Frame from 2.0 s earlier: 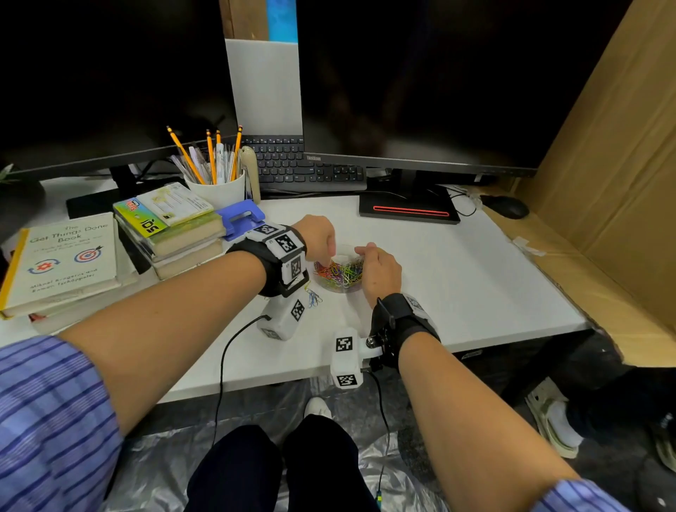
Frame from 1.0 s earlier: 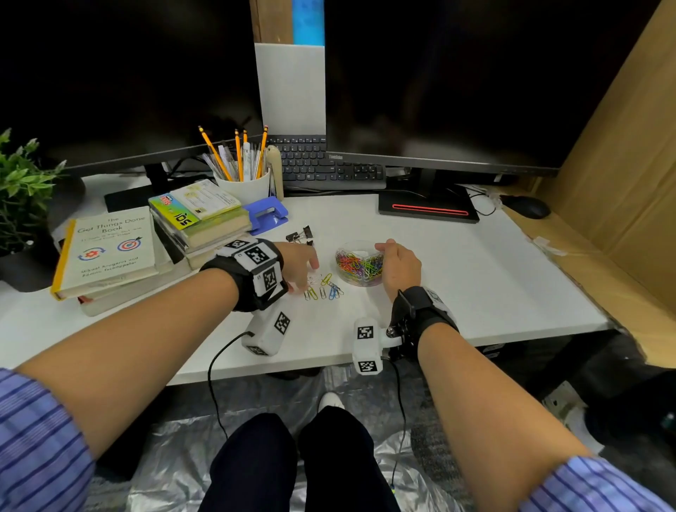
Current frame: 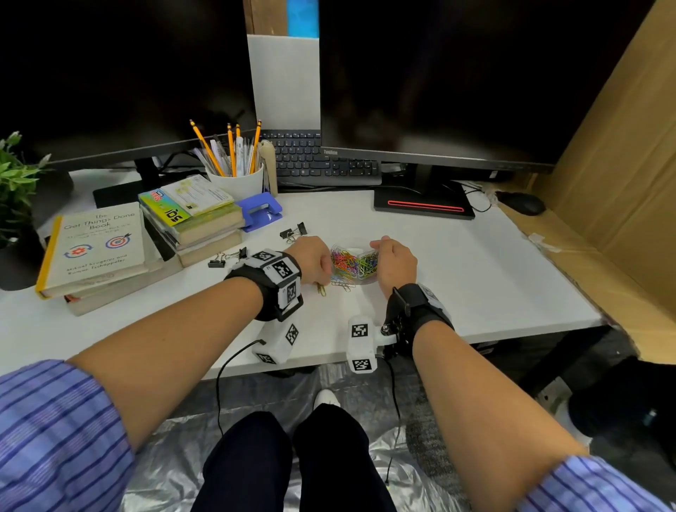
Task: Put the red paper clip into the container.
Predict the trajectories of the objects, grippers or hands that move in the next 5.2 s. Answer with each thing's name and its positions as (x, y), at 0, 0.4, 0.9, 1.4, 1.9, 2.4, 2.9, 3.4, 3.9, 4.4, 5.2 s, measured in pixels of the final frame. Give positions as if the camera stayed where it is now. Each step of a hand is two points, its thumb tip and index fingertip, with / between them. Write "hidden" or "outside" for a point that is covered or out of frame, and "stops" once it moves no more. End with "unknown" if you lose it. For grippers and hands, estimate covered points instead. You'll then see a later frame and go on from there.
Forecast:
left hand: (326, 278)/(326, 274) (354, 249)/(357, 249) (353, 259)/(346, 249) (344, 256)/(344, 249) (355, 269)/(353, 253) (362, 262)/(353, 243) (318, 290)/(309, 269) (329, 290)/(329, 288) (326, 288)/(320, 277) (322, 287)/(318, 287) (352, 274)/(356, 273)
right hand: (389, 240)/(371, 244) (395, 234)/(372, 242) (363, 253)/(367, 240) (371, 251)/(369, 240) (360, 254)/(369, 236) (386, 250)/(370, 248) (382, 247)/(376, 242) (382, 247)/(376, 242) (381, 245)/(377, 242) stops

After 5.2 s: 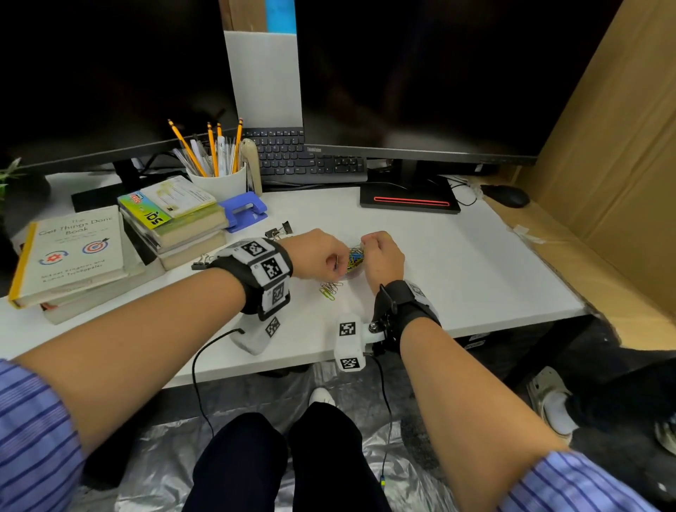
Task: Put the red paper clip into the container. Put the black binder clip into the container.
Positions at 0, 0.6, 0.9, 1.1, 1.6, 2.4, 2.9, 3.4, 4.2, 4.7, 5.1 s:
bunch of coloured paper clips: (330, 289) (331, 286) (333, 285) (335, 260) hidden hidden hidden hidden hidden hidden hidden
left hand: (338, 272)/(342, 271) (333, 285)/(330, 283) (328, 285)/(322, 289) (336, 258)/(333, 260) (357, 238)/(344, 238) (338, 286)/(336, 291) (378, 303)/(372, 293) (379, 300)/(378, 295) (344, 251)/(340, 253) (312, 245)/(308, 238) (231, 251)/(215, 236)
right hand: (371, 239)/(362, 239) (371, 238)/(364, 238) (371, 238)/(364, 238) (371, 239)/(363, 239) (372, 238)/(364, 239) (372, 239)/(363, 239) (385, 237)/(374, 234) (383, 232)/(359, 238) (377, 237)/(354, 240) (370, 236)/(355, 236) (376, 234)/(372, 231)

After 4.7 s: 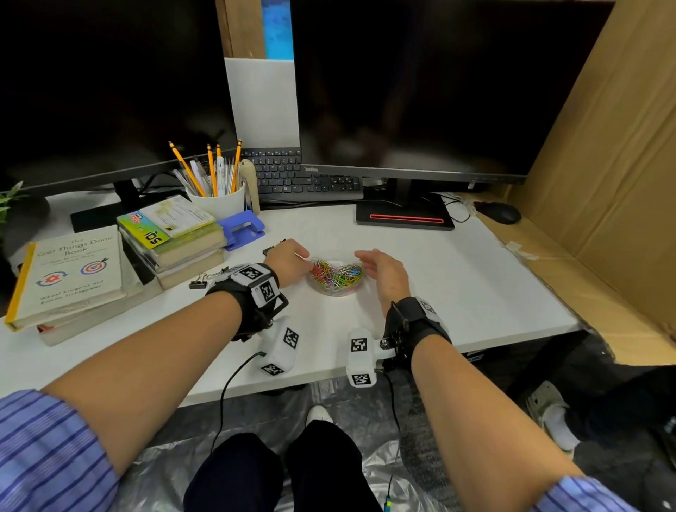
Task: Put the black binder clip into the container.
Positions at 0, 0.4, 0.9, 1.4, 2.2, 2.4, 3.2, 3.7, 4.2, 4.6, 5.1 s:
bunch of black binder clips: (278, 251) (278, 251) (263, 252) (257, 269) (332, 257) (334, 259) (334, 259) (334, 259) (334, 259) (334, 259) (339, 257)
bunch of black binder clips: (206, 281) (206, 281) (208, 282) (227, 277) (270, 268) (268, 269) (308, 258) (331, 252) (322, 262) (331, 260) (336, 249)
left hand: (309, 263)/(305, 256) (229, 270)/(213, 255) (247, 293)/(238, 265) (244, 279)/(255, 269) (285, 272)/(293, 273) (284, 275)/(290, 275) (278, 247)/(283, 247) (353, 243)/(352, 248) (338, 242)/(345, 242) (322, 262)/(337, 254) (324, 248)/(335, 239)
right hand: (366, 254)/(352, 254) (372, 251)/(368, 248) (268, 247)/(271, 225) (266, 277)/(261, 271) (330, 251)/(330, 248) (340, 236)/(342, 242) (349, 257)/(347, 261) (351, 257)/(349, 260) (352, 257)/(349, 259) (342, 259)/(347, 252) (332, 259)/(344, 250)

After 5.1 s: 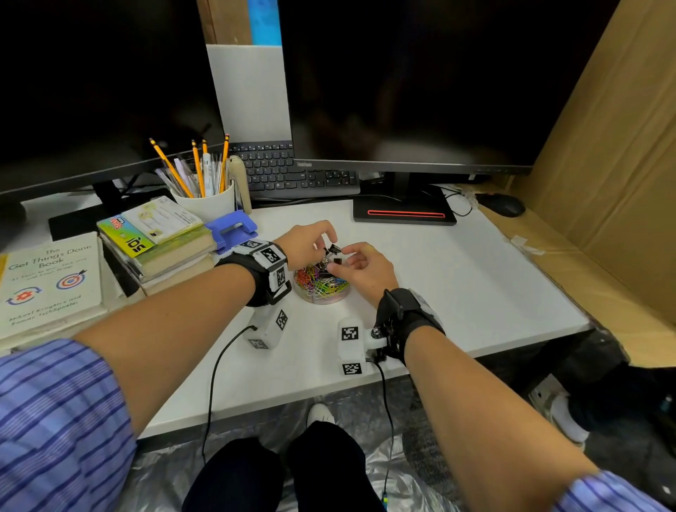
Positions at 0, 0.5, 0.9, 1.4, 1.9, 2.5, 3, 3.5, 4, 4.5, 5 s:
clear round container of paper clips: (322, 283) (322, 283) (322, 283) (322, 283) (322, 283) (322, 283) (322, 283) (322, 283) (324, 282) (290, 302) (270, 329)
bunch of black binder clips: (337, 260) (346, 247) (334, 265) (338, 265) (340, 266) (337, 266) (337, 266) (337, 266) (336, 265) (302, 278) (285, 299)
bunch of black binder clips: (333, 250) (326, 241) (317, 259) (320, 261) (322, 262) (330, 256) (326, 267) (319, 268) (319, 263) (285, 282) (268, 304)
left hand: (320, 250)/(332, 240) (318, 243)/(332, 239) (316, 248)/(323, 247) (329, 271)/(331, 264) (324, 250)/(320, 245) (317, 253)/(330, 244) (320, 255)/(331, 256) (330, 264)/(334, 255) (297, 262)/(316, 254) (265, 289)/(280, 270) (238, 316)/(257, 295)
right hand: (329, 262)/(342, 252) (345, 249)/(344, 251) (341, 258)/(339, 254) (345, 261)/(340, 256) (352, 263)/(341, 259) (344, 259)/(344, 259) (346, 258)/(347, 256) (347, 259)/(346, 259) (350, 262)/(347, 255) (312, 271)/(311, 274) (295, 289)/(290, 294)

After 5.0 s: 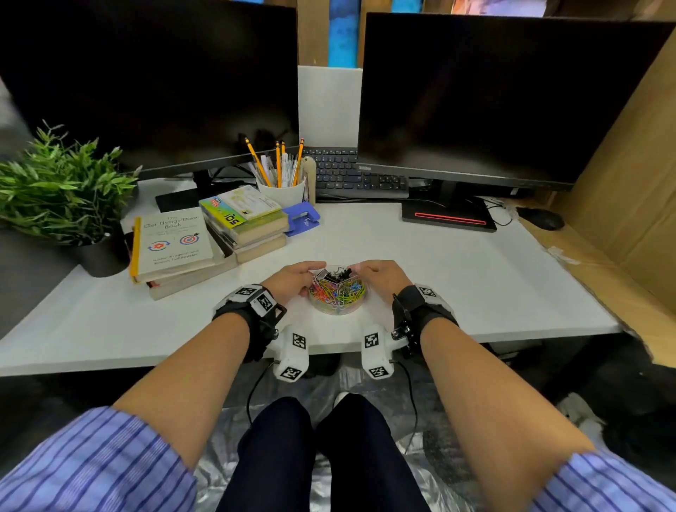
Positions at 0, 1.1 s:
right hand: (354, 267)/(348, 272) (355, 253)/(346, 271)

